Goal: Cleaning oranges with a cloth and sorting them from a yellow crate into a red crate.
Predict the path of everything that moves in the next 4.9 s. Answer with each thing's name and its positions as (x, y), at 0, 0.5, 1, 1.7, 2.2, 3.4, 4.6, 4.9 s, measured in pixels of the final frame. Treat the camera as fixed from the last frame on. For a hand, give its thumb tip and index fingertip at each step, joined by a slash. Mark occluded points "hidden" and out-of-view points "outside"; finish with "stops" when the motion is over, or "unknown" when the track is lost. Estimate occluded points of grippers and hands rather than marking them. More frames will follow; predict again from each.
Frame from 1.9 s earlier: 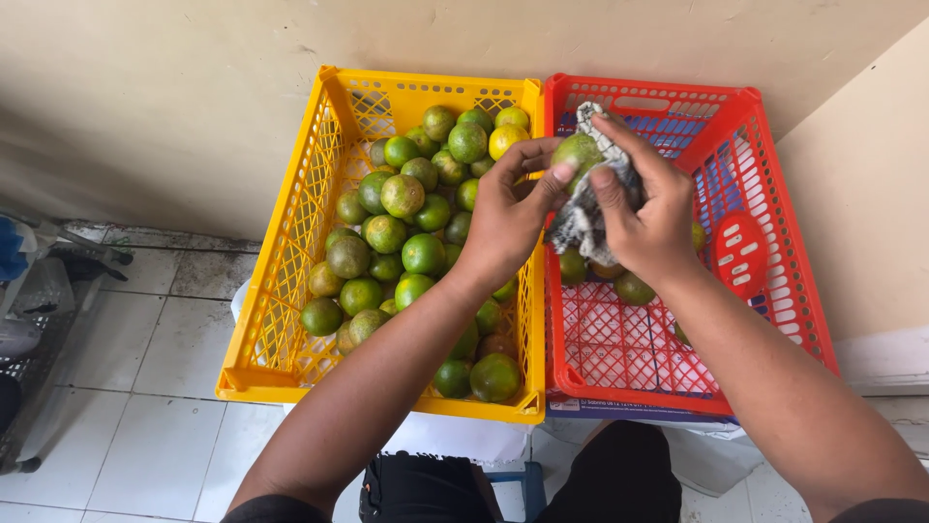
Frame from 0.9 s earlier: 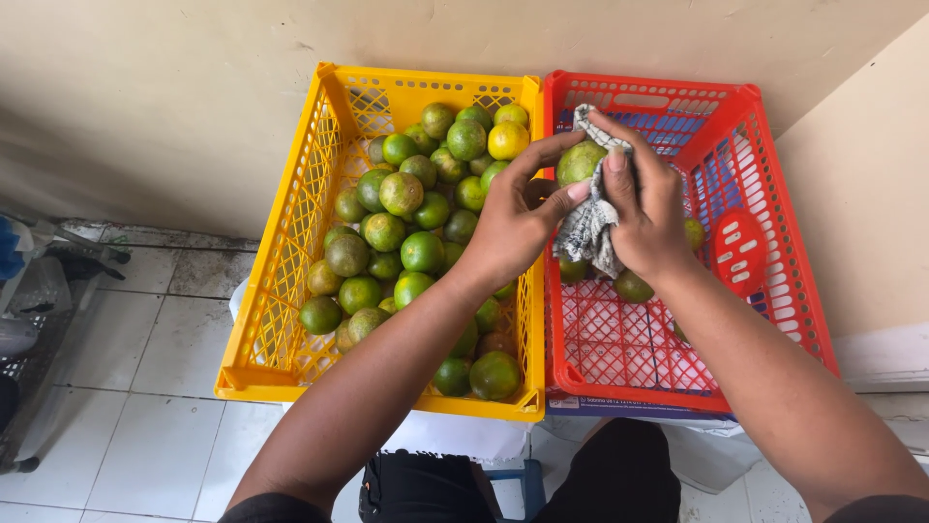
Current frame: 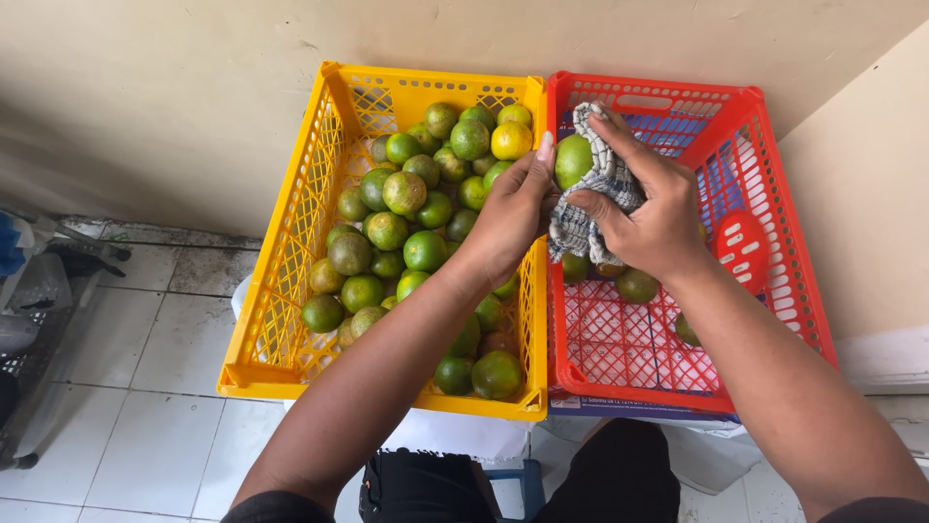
checkered cloth: (589, 200) (587, 208) (588, 206) (575, 196) (587, 200) (591, 194) (605, 218) (583, 199)
left hand: (547, 145)/(574, 165) (541, 145)/(575, 165) (566, 160)/(571, 135) (545, 141)/(565, 122) (578, 174)/(554, 134) (571, 167)/(577, 114) (590, 190)/(603, 136) (552, 151)/(544, 139)
right hand: (568, 192)/(590, 117) (589, 176)/(584, 131) (576, 180)/(584, 121) (582, 180)/(584, 116) (594, 174)/(582, 133) (591, 174)/(598, 118) (624, 155)/(593, 133) (569, 186)/(574, 141)

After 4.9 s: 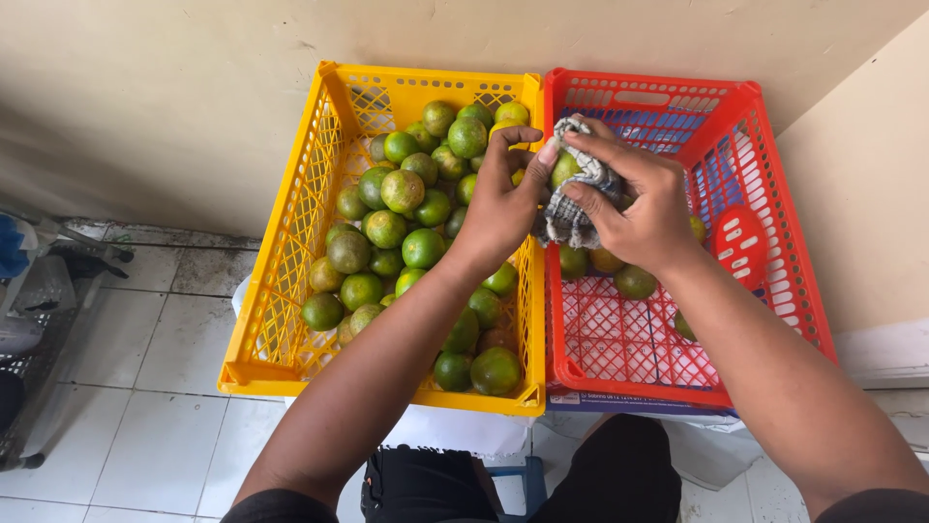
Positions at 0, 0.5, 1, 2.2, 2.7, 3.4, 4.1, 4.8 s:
checkered cloth: (579, 196) (600, 201) (593, 210) (599, 185) (594, 174) (595, 176) (589, 175) (583, 194)
mottled green orange: (570, 169) (566, 152) (566, 165) (563, 149) (563, 159) (565, 165) (555, 151) (566, 154)
left hand: (548, 148)/(541, 138) (568, 167)/(545, 124) (552, 201)/(579, 123) (559, 153)/(555, 132) (560, 154)/(556, 147) (554, 156)/(546, 177) (547, 150)/(541, 146) (548, 149)/(568, 153)
right hand: (565, 183)/(570, 138) (603, 142)/(590, 129) (578, 167)/(574, 138) (603, 155)/(595, 130) (571, 186)/(573, 135) (560, 193)/(574, 126) (587, 179)/(568, 148) (606, 157)/(590, 109)

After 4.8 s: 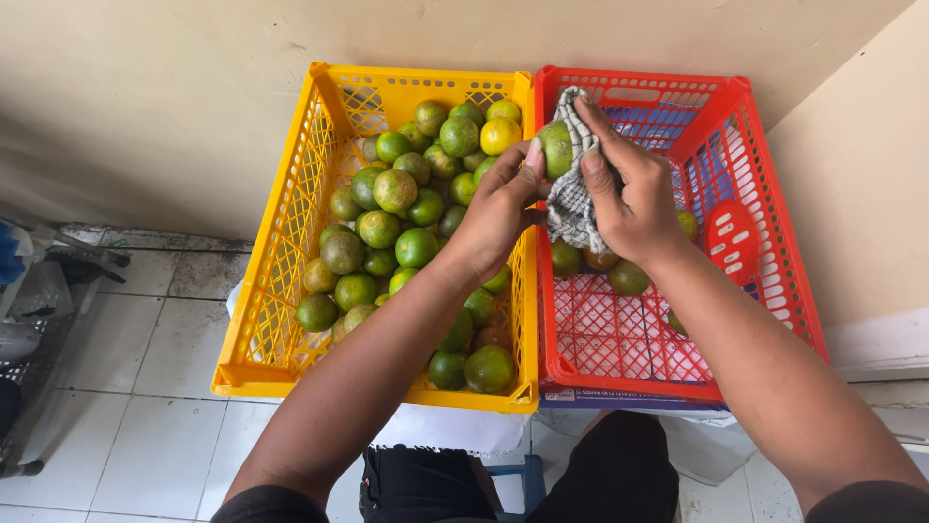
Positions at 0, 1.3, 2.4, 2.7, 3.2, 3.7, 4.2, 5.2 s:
checkered cloth: (573, 189) (580, 203) (589, 177) (581, 152) (578, 172) (580, 170) (585, 179) (593, 189)
left hand: (538, 145)/(559, 148) (575, 179)/(551, 131) (538, 146)/(545, 151) (552, 158)/(550, 148) (546, 148)/(536, 140) (541, 148)/(539, 161) (552, 150)/(535, 163) (496, 296)/(487, 272)
right hand: (595, 152)/(578, 103) (588, 147)/(560, 112) (590, 149)/(572, 118) (558, 190)/(571, 105) (581, 164)/(567, 131) (557, 186)/(560, 125) (551, 182)/(568, 130) (605, 173)/(593, 154)

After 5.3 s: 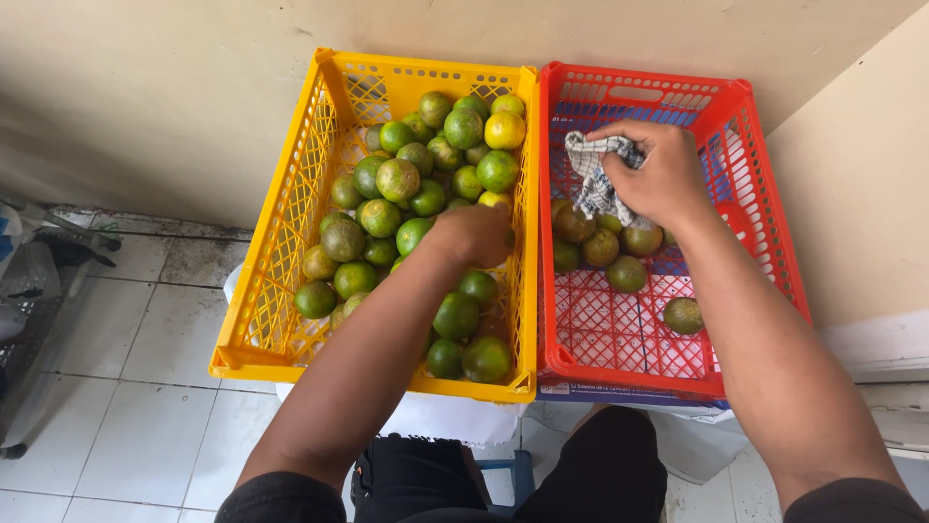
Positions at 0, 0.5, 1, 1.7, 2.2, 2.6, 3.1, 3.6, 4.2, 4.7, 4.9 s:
checkered cloth: (598, 176) (594, 185) (583, 186) (575, 180) (578, 179) (573, 176) (591, 177) (583, 176) (572, 176) (569, 173) (578, 177)
bright green orange: hidden (541, 133) (562, 143) (554, 140) (551, 135) (541, 131) (564, 145) (561, 144) (547, 136) (535, 131) (553, 136)
left hand: (500, 247)/(494, 217) (552, 140)/(542, 129) (577, 179)/(551, 140) (544, 140)/(548, 101) (546, 138)/(538, 95) (508, 132)/(527, 107) (547, 142)/(556, 120) (555, 147)/(555, 104) (544, 138)/(528, 108) (526, 128)/(514, 108) (556, 141)/(536, 108)
right hand: (614, 159)/(591, 139) (631, 198)/(580, 116) (606, 143)/(584, 140) (568, 168)/(569, 115) (592, 150)/(572, 131) (583, 154)/(557, 152) (608, 143)/(588, 179) (594, 155)/(576, 114) (583, 157)/(561, 124) (576, 176)/(562, 126) (597, 165)/(568, 157)

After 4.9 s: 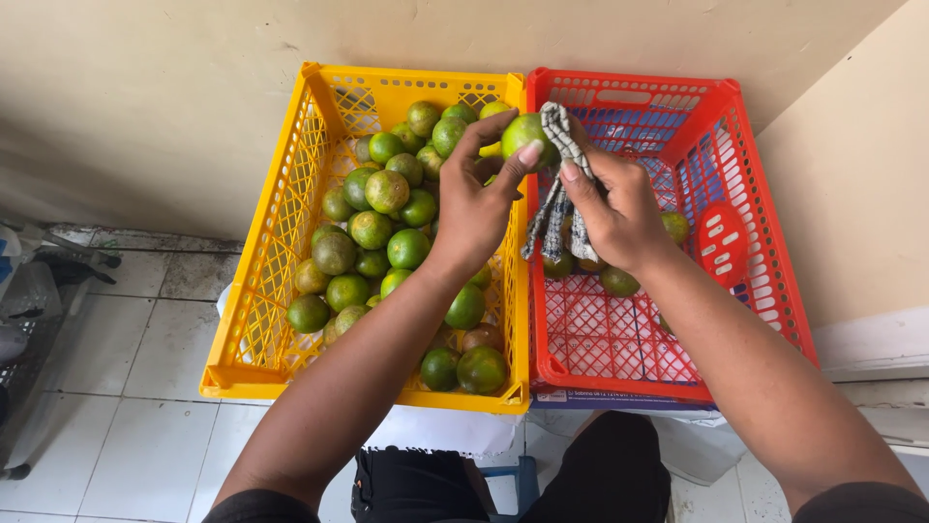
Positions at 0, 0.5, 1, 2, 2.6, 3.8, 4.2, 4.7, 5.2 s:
checkered cloth: (557, 182) (562, 189) (573, 200) (550, 188) (550, 186) (569, 197) (554, 190) (541, 192) (569, 199)
bright green orange: (530, 142) (543, 161) (560, 166) (537, 162) (533, 158) (535, 149) (519, 145) (514, 153) (548, 156)
left hand: (534, 147)/(514, 113) (551, 167)/(534, 126) (567, 177)/(549, 141) (530, 154)/(533, 134) (510, 143)/(535, 140) (541, 160)/(525, 117) (545, 157)/(506, 108) (504, 139)/(507, 117) (546, 165)/(542, 116)
right hand: (575, 170)/(548, 162) (588, 167)/(564, 109) (610, 149)/(562, 122) (564, 160)/(550, 125) (551, 170)/(553, 119) (566, 151)/(557, 157) (559, 166)/(546, 136) (542, 167)/(520, 125) (591, 149)/(565, 113)

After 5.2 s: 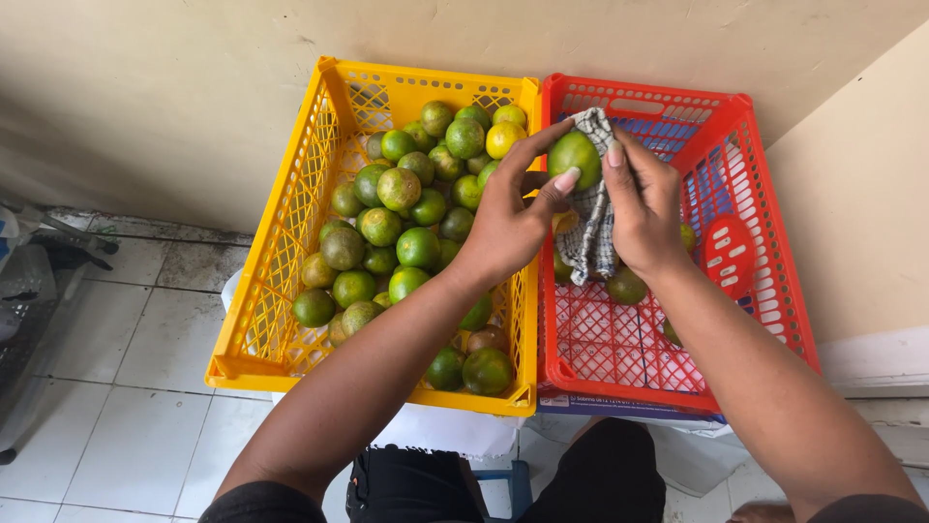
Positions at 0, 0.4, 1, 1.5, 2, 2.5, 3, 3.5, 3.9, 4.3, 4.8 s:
checkered cloth: (592, 203) (583, 207) (588, 204) (588, 199) (586, 205) (586, 202) (575, 192) (590, 198) (587, 185) (582, 177) (589, 179)
bright green orange: (573, 160) (565, 168) (569, 165) (573, 160) (574, 169) (554, 149) (550, 146) (565, 159) stops
left hand: (572, 169)/(570, 120) (557, 163)/(564, 133) (571, 165)/(569, 129) (575, 172)/(570, 119) (577, 183)/(568, 129) (565, 163)/(555, 113) (550, 154)/(542, 121) (579, 172)/(555, 122) (576, 177)/(567, 118) (543, 154)/(542, 122) (546, 160)/(555, 133)
right hand: (618, 155)/(593, 118) (599, 163)/(578, 132) (607, 154)/(571, 158) (611, 159)/(588, 129) (608, 161)/(581, 131) (600, 163)/(581, 125) (580, 172)/(569, 129) (607, 166)/(587, 115) (611, 170)/(585, 122) (585, 178)/(573, 127) (590, 175)/(581, 124)

